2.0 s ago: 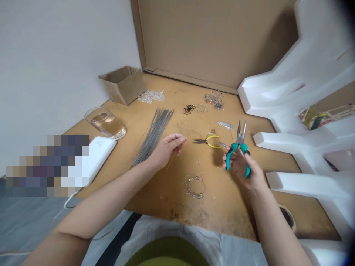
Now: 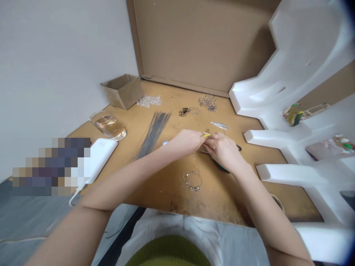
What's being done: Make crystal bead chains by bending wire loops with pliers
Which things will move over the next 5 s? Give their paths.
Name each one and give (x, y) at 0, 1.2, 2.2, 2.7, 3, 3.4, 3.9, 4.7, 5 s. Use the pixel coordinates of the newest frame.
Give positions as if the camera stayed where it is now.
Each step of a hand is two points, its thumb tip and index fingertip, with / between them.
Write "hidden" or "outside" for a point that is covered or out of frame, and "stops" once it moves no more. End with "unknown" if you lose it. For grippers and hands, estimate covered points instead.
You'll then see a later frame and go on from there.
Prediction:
thin piece of wire: (204, 142) (209, 131) (217, 131) stops
left hand: (201, 143)/(199, 144) (207, 131)/(204, 133) (218, 128)/(213, 130) (220, 128)/(214, 129) (222, 127)/(214, 129) (223, 128)/(215, 129) (221, 130)/(214, 131) (226, 131)/(216, 133) (223, 126)/(215, 128)
right hand: (205, 144)/(204, 147) (213, 133)/(210, 137) (219, 134)/(220, 136) (221, 131)/(220, 132) (223, 131)/(221, 132) (225, 132)/(222, 132) (222, 133)/(221, 134) (222, 135)/(222, 128) (220, 168)/(218, 145)

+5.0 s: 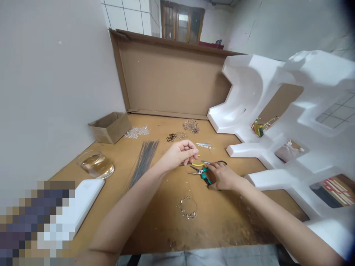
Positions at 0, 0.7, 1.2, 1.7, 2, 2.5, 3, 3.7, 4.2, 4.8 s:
teal-handled needle-nose pliers: (205, 174) (220, 159) (220, 152) (219, 152) (219, 153) (227, 154) (228, 154) (229, 162) (223, 159) (223, 158)
thin piece of wire: (198, 154) (191, 150) (191, 152) (192, 153) (192, 153) (201, 155) (193, 152) (195, 153) (196, 157) (195, 157)
left hand: (200, 150)/(195, 152) (192, 144)/(187, 147) (192, 144)/(187, 147) (192, 145)/(188, 148) (193, 145)/(189, 148) (199, 152)/(198, 154) (193, 151)/(191, 153) (195, 148)/(191, 152) (198, 151)/(194, 154) (196, 151)/(192, 154)
right hand: (210, 186)/(205, 164) (221, 162)/(220, 152) (224, 149)/(221, 141) (226, 149)/(221, 143) (226, 152)/(222, 145) (237, 156)/(229, 150) (236, 159)/(229, 151) (236, 157)/(231, 149) (232, 153)/(224, 148) (230, 152)/(224, 148)

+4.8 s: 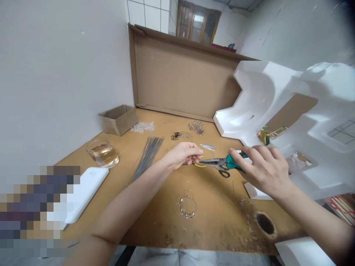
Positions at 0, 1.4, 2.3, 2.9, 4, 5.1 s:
teal-handled needle-nose pliers: (229, 162) (233, 165) (230, 166) (229, 169) (234, 158) (223, 171)
thin piece of wire: (201, 158) (204, 153) (207, 155) (201, 148) (200, 151) (197, 146)
left hand: (203, 152)/(199, 155) (205, 149)/(202, 152) (206, 152)/(205, 157) (203, 143)/(197, 146) (200, 148)/(197, 151) (198, 144)/(194, 145)
right hand: (238, 157)/(232, 152) (236, 169)/(233, 157) (237, 170)/(235, 163) (236, 172)/(233, 164) (240, 164)/(238, 156) (226, 177)/(226, 170)

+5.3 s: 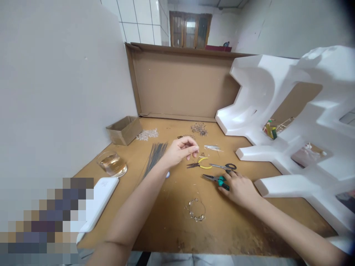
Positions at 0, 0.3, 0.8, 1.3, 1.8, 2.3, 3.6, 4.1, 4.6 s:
thin piece of wire: (199, 150) (201, 151) (212, 165) (204, 172) (205, 178) (203, 182) (201, 185) (199, 186) (201, 184)
crystal bead wire loop: (196, 210) (196, 210) (196, 210) (196, 210) (198, 209) (193, 190) stops
left hand: (199, 148)/(196, 150) (202, 150)/(198, 152) (208, 163)/(206, 165) (203, 173)/(201, 176) (200, 196)/(198, 199) (195, 178)/(195, 186) (197, 178)/(196, 185) (197, 179)/(196, 184) (199, 181)/(197, 184)
right hand: (222, 186)/(225, 179) (217, 186)/(219, 178) (220, 165)/(215, 166) (207, 175)/(205, 175) (206, 177)/(207, 179) (203, 182)/(204, 185) (203, 186)/(203, 188) (202, 188)/(200, 188) (204, 186)/(202, 186)

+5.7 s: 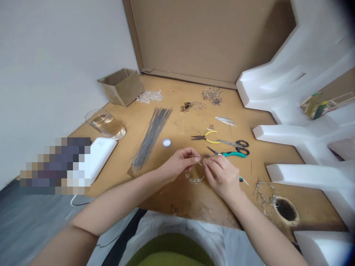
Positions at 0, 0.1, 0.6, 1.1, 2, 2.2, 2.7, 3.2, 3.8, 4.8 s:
crystal bead wire loop: (195, 172) (195, 172) (193, 167) (193, 166) (197, 167) (197, 166) (199, 167) (198, 163) (198, 162) (191, 164)
left hand: (203, 158)/(197, 160) (203, 159)/(197, 160) (202, 157)/(197, 157) (202, 155)/(197, 158) (203, 159)/(200, 161) (199, 159)/(199, 161) (199, 159)/(200, 163) (198, 156)/(200, 160) (199, 153)/(200, 156) (198, 148)/(197, 153)

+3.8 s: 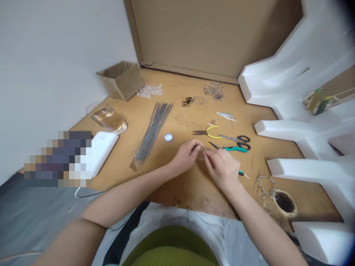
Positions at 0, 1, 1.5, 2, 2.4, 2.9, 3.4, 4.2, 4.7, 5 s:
crystal bead wire loop: (201, 156) (193, 157) (195, 161) (200, 159) (202, 157) (204, 157) stops
left hand: (201, 147)/(202, 150) (201, 141)/(200, 147) (202, 144)/(201, 151) (203, 148)/(203, 151) (201, 149)/(203, 150) (200, 155)/(204, 151) (201, 154)/(206, 149) (203, 157)/(204, 157) (204, 157)/(203, 159) (202, 155)/(201, 158)

